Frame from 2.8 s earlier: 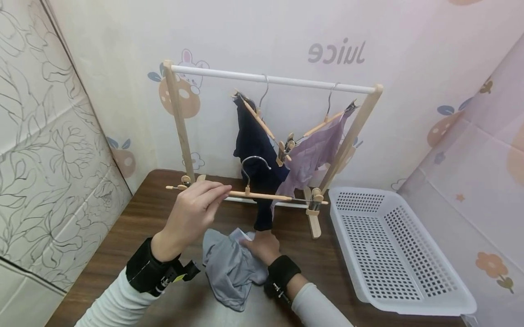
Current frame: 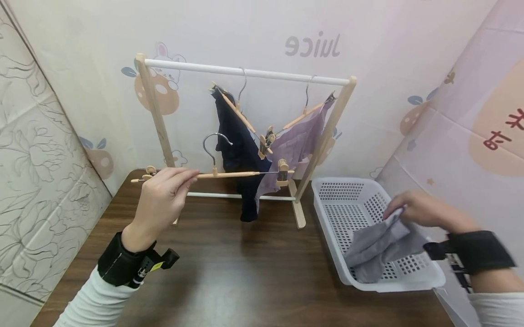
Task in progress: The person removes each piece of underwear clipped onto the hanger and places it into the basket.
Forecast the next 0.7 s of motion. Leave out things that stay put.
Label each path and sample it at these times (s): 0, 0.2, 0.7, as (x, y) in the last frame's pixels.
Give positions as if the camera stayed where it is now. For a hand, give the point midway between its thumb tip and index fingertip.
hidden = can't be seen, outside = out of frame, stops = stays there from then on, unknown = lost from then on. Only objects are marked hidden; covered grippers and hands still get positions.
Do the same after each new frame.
gray underwear: (382, 246) (359, 244) (348, 244)
right hand: (405, 218) (368, 218) (337, 204)

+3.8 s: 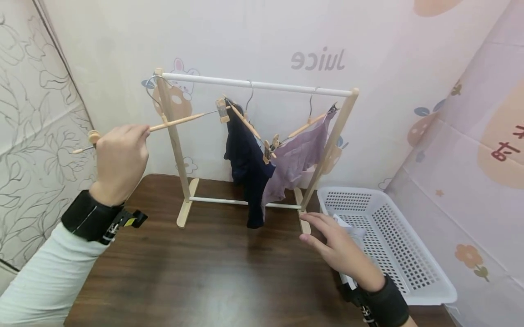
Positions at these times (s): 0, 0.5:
wooden clip hanger: (165, 124) (171, 106)
left hand: (152, 127) (158, 111)

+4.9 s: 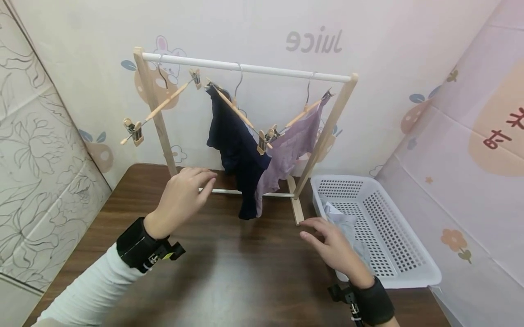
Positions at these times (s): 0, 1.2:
navy underwear: (238, 152) (234, 176)
left hand: (222, 179) (259, 137)

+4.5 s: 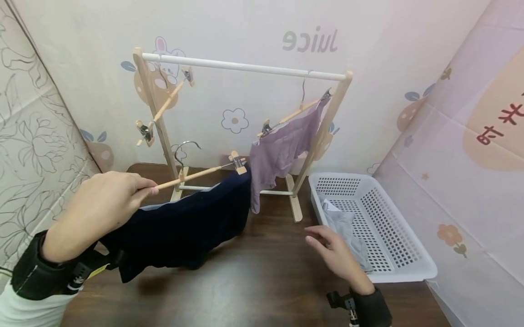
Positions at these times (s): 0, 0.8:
wooden clip hanger: (181, 179) (211, 186)
navy underwear: (182, 227) (208, 230)
left hand: (164, 191) (194, 195)
right hand: (314, 235) (328, 223)

